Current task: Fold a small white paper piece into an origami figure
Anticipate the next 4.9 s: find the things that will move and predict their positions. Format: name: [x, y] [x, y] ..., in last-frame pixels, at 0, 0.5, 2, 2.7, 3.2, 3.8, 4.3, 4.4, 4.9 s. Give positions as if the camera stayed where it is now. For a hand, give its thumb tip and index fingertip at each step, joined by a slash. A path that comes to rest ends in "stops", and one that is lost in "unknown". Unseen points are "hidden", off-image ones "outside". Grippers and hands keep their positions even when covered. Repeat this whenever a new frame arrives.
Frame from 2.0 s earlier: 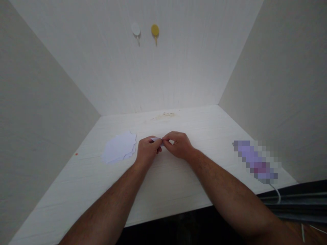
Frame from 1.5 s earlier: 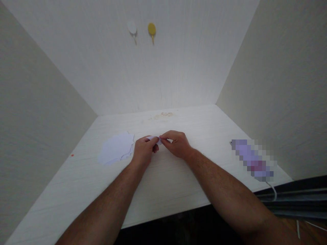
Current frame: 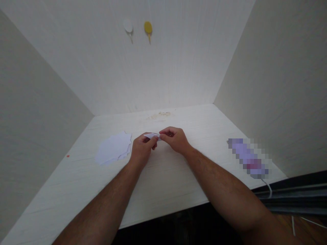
right hand: [160, 136]/[160, 135] [159, 137]/[159, 137] [158, 139]/[159, 141] stops

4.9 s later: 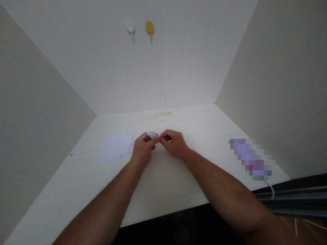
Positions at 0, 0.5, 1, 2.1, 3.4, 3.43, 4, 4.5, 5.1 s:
small folded white paper: [152, 135] [152, 136] [152, 135] [153, 136] [153, 137] [152, 137] [153, 138] [159, 137] [161, 136]
left hand: [159, 137]/[157, 136] [158, 136]/[156, 136] [158, 136]/[155, 137] [160, 138]/[158, 137] [158, 136]/[155, 137] [157, 136]/[155, 137] [157, 136]/[155, 139] [153, 136]/[160, 134] [158, 134]/[158, 139]
right hand: [160, 138]/[160, 140] [160, 138]/[160, 140] [159, 137]/[160, 139] [159, 139]/[160, 140] [160, 140]/[160, 142] [160, 140]/[160, 142] [160, 141]/[162, 144] [161, 137]/[163, 139] [160, 139]/[163, 133]

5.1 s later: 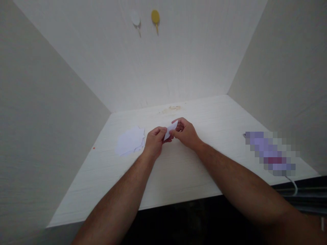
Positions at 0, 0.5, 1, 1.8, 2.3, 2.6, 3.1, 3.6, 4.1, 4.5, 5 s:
left hand: [168, 128]/[168, 132] [170, 131]/[168, 130] [170, 133]/[168, 129] [172, 133]/[169, 130] [171, 134]/[170, 131] [171, 134]/[170, 131] [171, 133]/[168, 131] stops
right hand: [170, 132]/[173, 127] [172, 130]/[172, 128] [171, 130]/[168, 130] [172, 131]/[169, 132] [172, 132]/[172, 133] [172, 131]/[172, 133] [172, 133]/[169, 135] [172, 134]/[168, 135] [172, 133]/[169, 134] [170, 132]/[171, 133] [171, 133]/[171, 134]

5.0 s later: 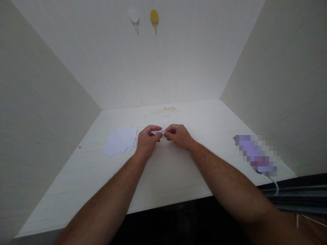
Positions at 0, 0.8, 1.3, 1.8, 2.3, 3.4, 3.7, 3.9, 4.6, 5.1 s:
right hand: [165, 134]/[165, 135] [163, 134]/[165, 136] [164, 136]/[165, 137] [163, 136]/[165, 137] [163, 137]/[166, 138] [167, 131]/[164, 131] [165, 132]/[163, 128] [164, 133]/[164, 134] [166, 132]/[164, 133] [165, 134]/[162, 136]

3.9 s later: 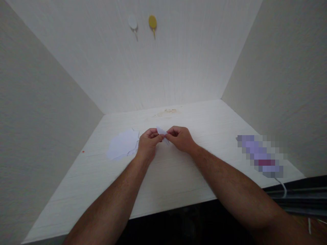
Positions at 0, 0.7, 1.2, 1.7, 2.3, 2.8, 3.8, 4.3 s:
left hand: [165, 136]/[161, 132] [165, 135]/[165, 137] [164, 135]/[164, 137] stops

